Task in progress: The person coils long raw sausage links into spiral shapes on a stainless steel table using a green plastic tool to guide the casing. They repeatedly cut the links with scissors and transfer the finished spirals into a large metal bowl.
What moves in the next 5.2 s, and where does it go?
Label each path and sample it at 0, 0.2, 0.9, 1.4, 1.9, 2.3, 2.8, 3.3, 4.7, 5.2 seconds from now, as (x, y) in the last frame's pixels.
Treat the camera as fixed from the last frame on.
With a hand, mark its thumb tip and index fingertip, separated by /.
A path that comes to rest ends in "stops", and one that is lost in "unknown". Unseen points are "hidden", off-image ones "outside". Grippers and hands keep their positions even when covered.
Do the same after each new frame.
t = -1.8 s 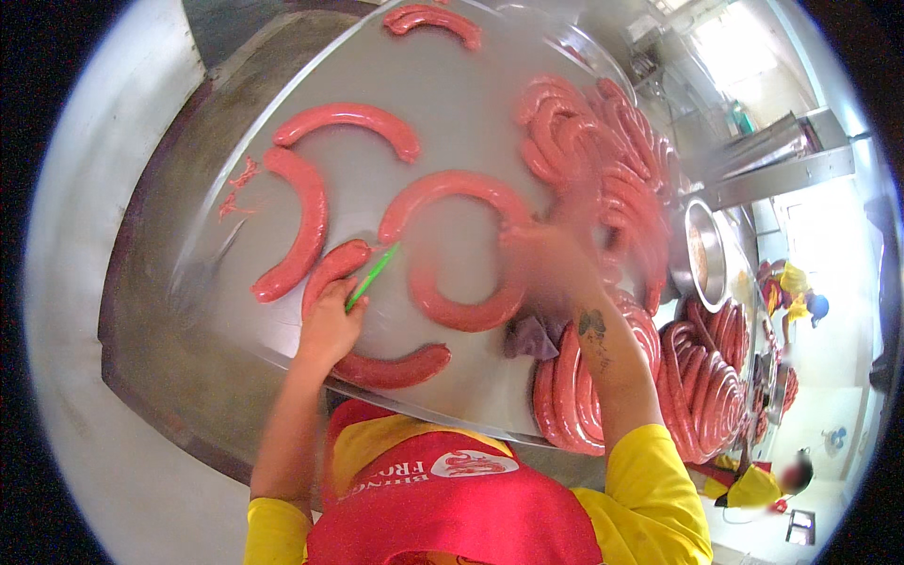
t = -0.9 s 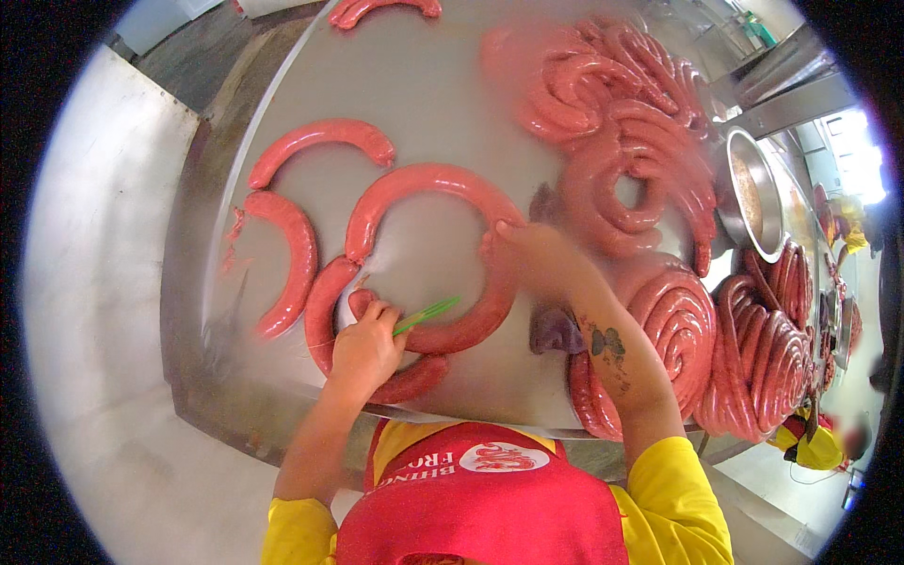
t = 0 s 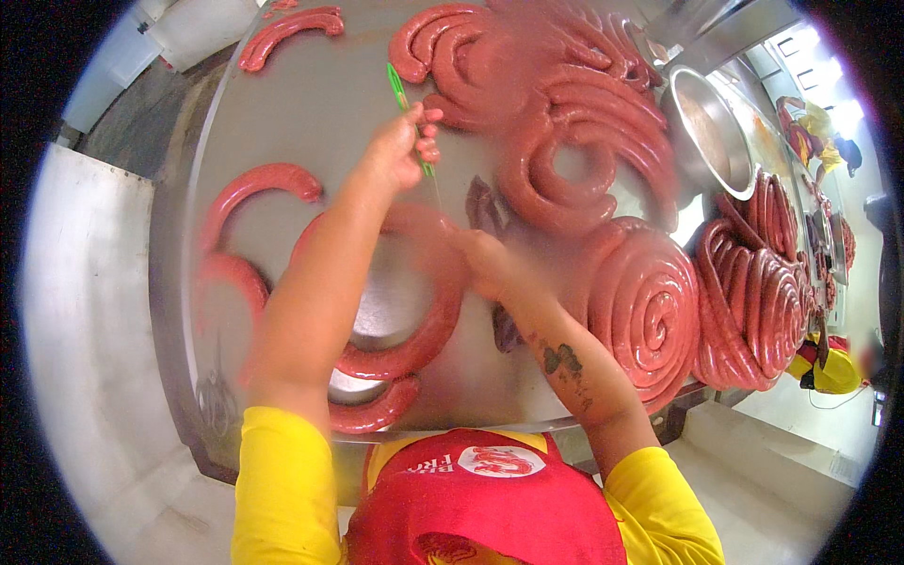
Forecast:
green plastic twine needle: (407, 113) (395, 97) (305, 122) (359, 237) (411, 224) (453, 127) (198, 98) (365, 284) (395, 220) (467, 165)
long raw sausage tied into links: (395, 220) (384, 218) (351, 216) (348, 219) (365, 234) (333, 230) (330, 224) (337, 213) (343, 206) (325, 224)
left hand: (417, 105)/(435, 115) (402, 83)/(421, 95) (288, 162)/(296, 151) (354, 268)/(356, 240) (399, 236)/(420, 209) (443, 153)/(453, 133) (194, 99)/(213, 93) (360, 300)/(374, 279) (354, 260)/(362, 233) (437, 191)/(448, 168)
right hand: (442, 216)/(421, 234) (440, 216)/(419, 242) (442, 234)/(429, 245) (443, 255)/(448, 240) (431, 262)/(437, 250) (408, 257)/(414, 253) (393, 243)/(403, 259) (399, 233)/(407, 232) (424, 229)/(430, 222) (408, 235)/(414, 223)

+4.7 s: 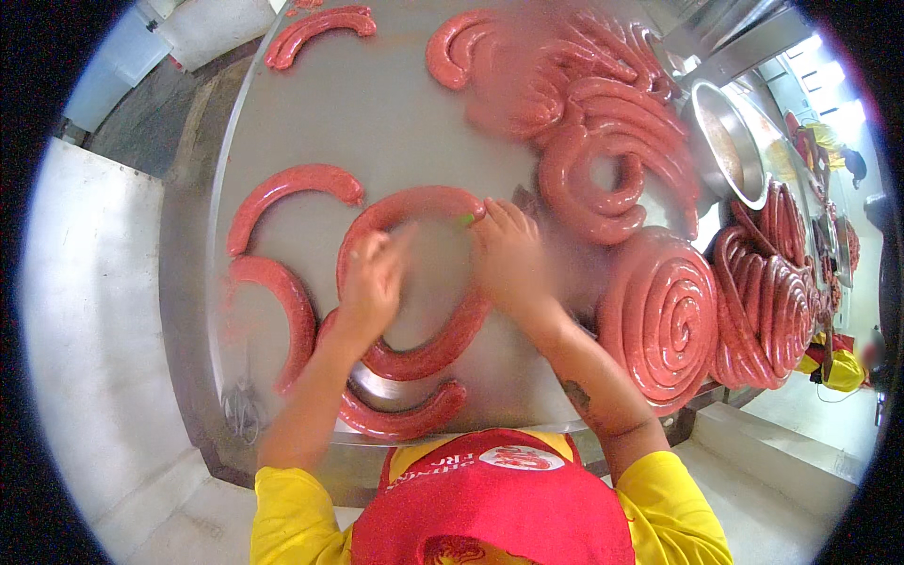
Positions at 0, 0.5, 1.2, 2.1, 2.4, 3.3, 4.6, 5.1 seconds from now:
green plastic twine needle: (445, 225) (523, 175) (426, 4) (190, 194) (342, 308) (276, 255) (161, 389) (106, 324)
long raw sausage tied into links: (391, 209) (373, 226) (361, 212) (394, 276) (394, 280) (347, 327) (416, 346) (419, 346)
left hand: (403, 263)/(412, 237) (494, 199)/(503, 176) (422, 36)/(441, 24) (181, 198)/(203, 172) (331, 338)/(341, 314) (296, 302)/(302, 271) (168, 391)/(176, 379) (115, 327)/(122, 315)
right hand: (474, 234)/(478, 227) (459, 240)/(463, 229) (400, 283)/(410, 255) (411, 153)/(385, 166) (431, 231)/(435, 212) (332, 320)/(338, 322) (338, 373)/(347, 367) (343, 374)/(351, 372)

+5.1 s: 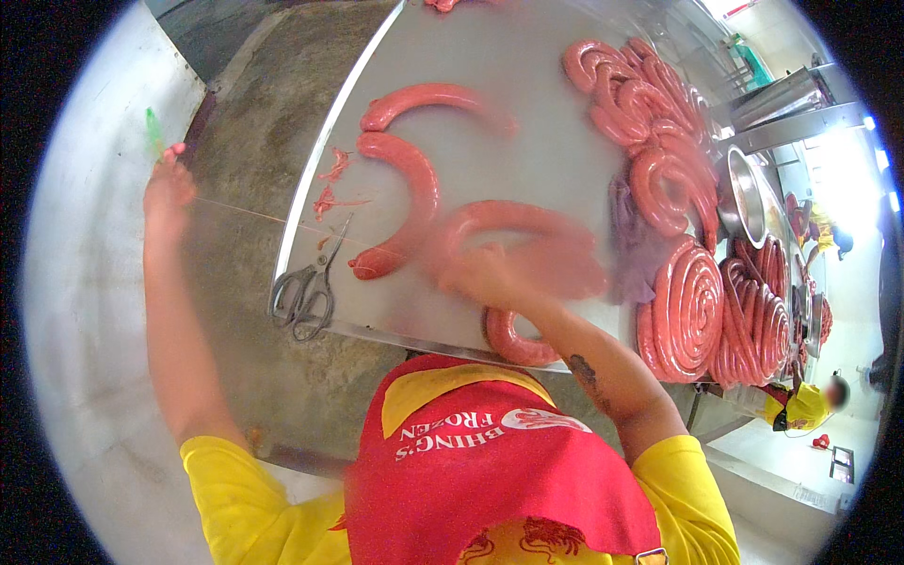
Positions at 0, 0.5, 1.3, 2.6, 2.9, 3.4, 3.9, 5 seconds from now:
green plastic twine needle: (158, 144) (370, 362) (451, 164) (438, 191) (455, 98) (314, 232) (416, 208) (461, 204)
long raw sausage tied into links: (534, 268) (539, 260) (535, 254) (550, 256) (535, 255) (530, 264) (549, 254) (524, 251)
left hand: (170, 152)/(183, 145) (350, 367)/(356, 363) (447, 195)/(449, 190) (427, 201)/(433, 189) (447, 136)/(443, 138) (295, 269)/(299, 271) (380, 226)/(391, 200) (307, 164)/(302, 161)
right hand: (446, 282)/(445, 287) (483, 235)/(474, 223) (441, 240)/(438, 236) (461, 231)/(462, 219) (445, 232)/(445, 229) (466, 210)/(456, 212) (455, 227)/(459, 220) (444, 243)/(441, 238)

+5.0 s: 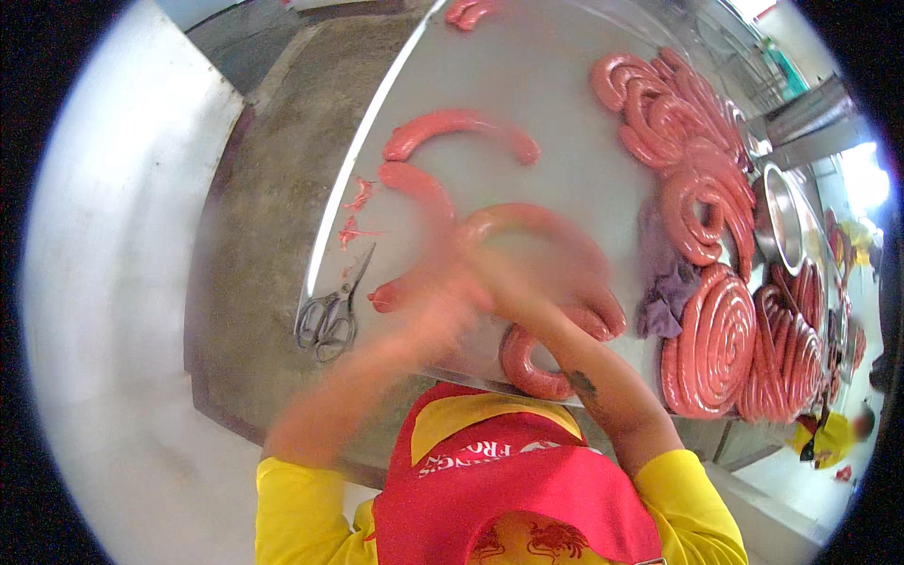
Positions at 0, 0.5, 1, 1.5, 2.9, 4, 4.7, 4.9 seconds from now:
green plastic twine needle: (477, 237) (333, 303) (333, 296) (473, 315) (595, 140) (579, 303) (636, 222) (626, 211)
long raw sausage tied into links: (544, 282) (547, 283) (545, 280) (576, 277) (565, 285) (570, 279) (588, 283) (583, 289)
left hand: (325, 200)/(321, 194) (330, 325)/(315, 310) (323, 326)/(307, 304) (468, 327)/(459, 301) (608, 138)/(613, 152) (563, 315)/(563, 302) (617, 239)/(620, 230) (621, 237)/(614, 216)
right hand: (463, 274)/(461, 268) (480, 282)/(471, 274) (580, 252)/(589, 239) (614, 269)/(604, 271) (602, 267)/(593, 272) (616, 258)/(608, 261) (619, 262)/(624, 251) (611, 264)/(620, 249)

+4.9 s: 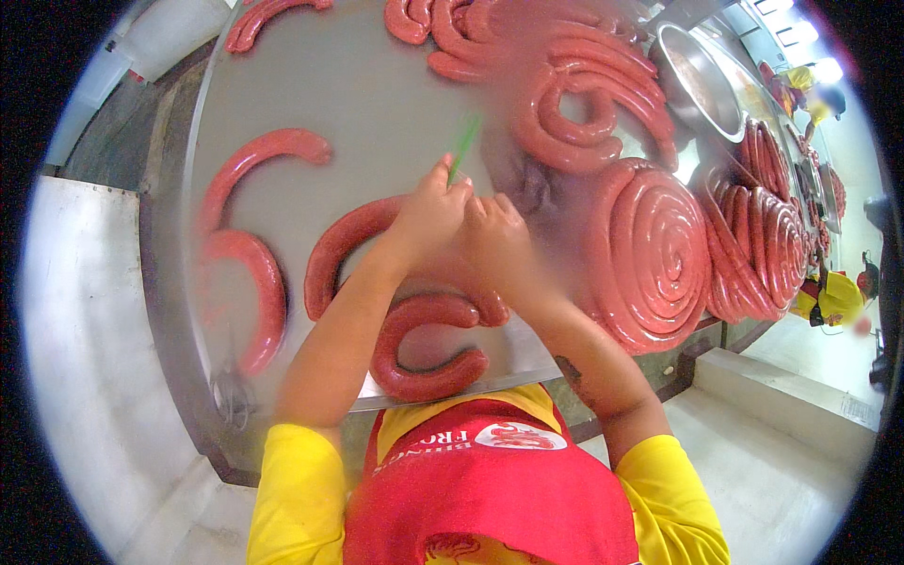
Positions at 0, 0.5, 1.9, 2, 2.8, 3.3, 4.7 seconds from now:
green plastic twine needle: (462, 153) (458, 97) (443, 182) (448, 184) (349, 70) (450, 168) (414, 113)
left hand: (461, 188)/(453, 164) (456, 129)/(454, 134) (407, 204)/(416, 176) (408, 198)/(421, 174) (349, 104)/(367, 113) (412, 202)/(425, 170) (402, 149)/(413, 137)
right hand: (457, 227)/(464, 204) (461, 228)/(460, 215) (472, 215)/(472, 197) (469, 214)/(467, 198) (484, 215)/(479, 223) (478, 207)/(474, 192) (492, 237)/(489, 243)

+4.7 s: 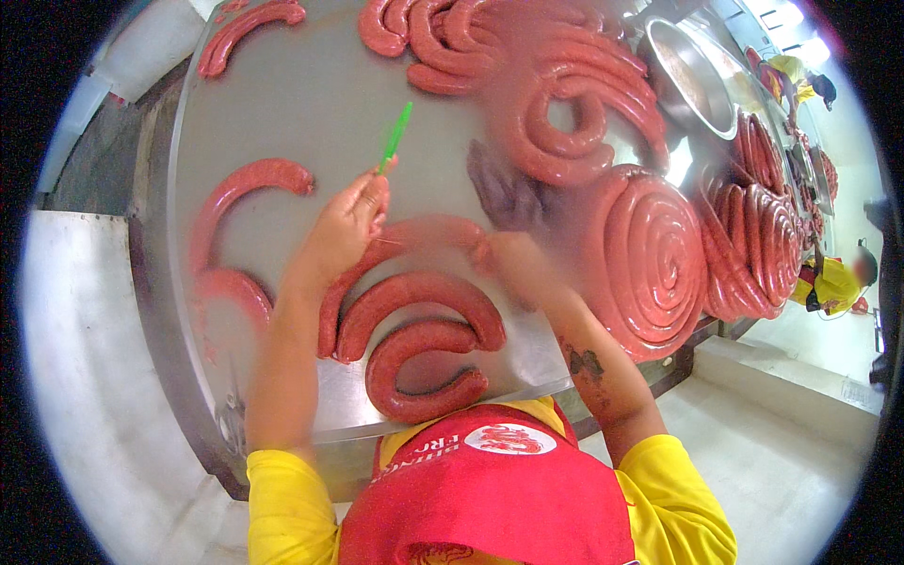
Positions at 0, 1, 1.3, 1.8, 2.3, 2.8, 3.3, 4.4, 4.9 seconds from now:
green plastic twine needle: (394, 140) (419, 131) (402, 231) (382, 263) (468, 177) (108, 134) (380, 259) (368, 293) (397, 181)
left hand: (385, 182)/(395, 165) (393, 177)/(402, 155) (373, 254)/(386, 229) (369, 293)/(374, 268) (439, 215)/(451, 194) (144, 155)/(162, 142) (375, 284)/(383, 253) (331, 313)/(343, 318) (378, 200)/(386, 182)
right hand: (483, 258)/(480, 263) (461, 249)/(472, 250) (479, 220)/(477, 232) (479, 222)/(476, 214) (457, 233)/(458, 230) (470, 226)/(463, 232) (455, 206)/(462, 208) (445, 201)/(438, 201) (428, 206)/(426, 193)

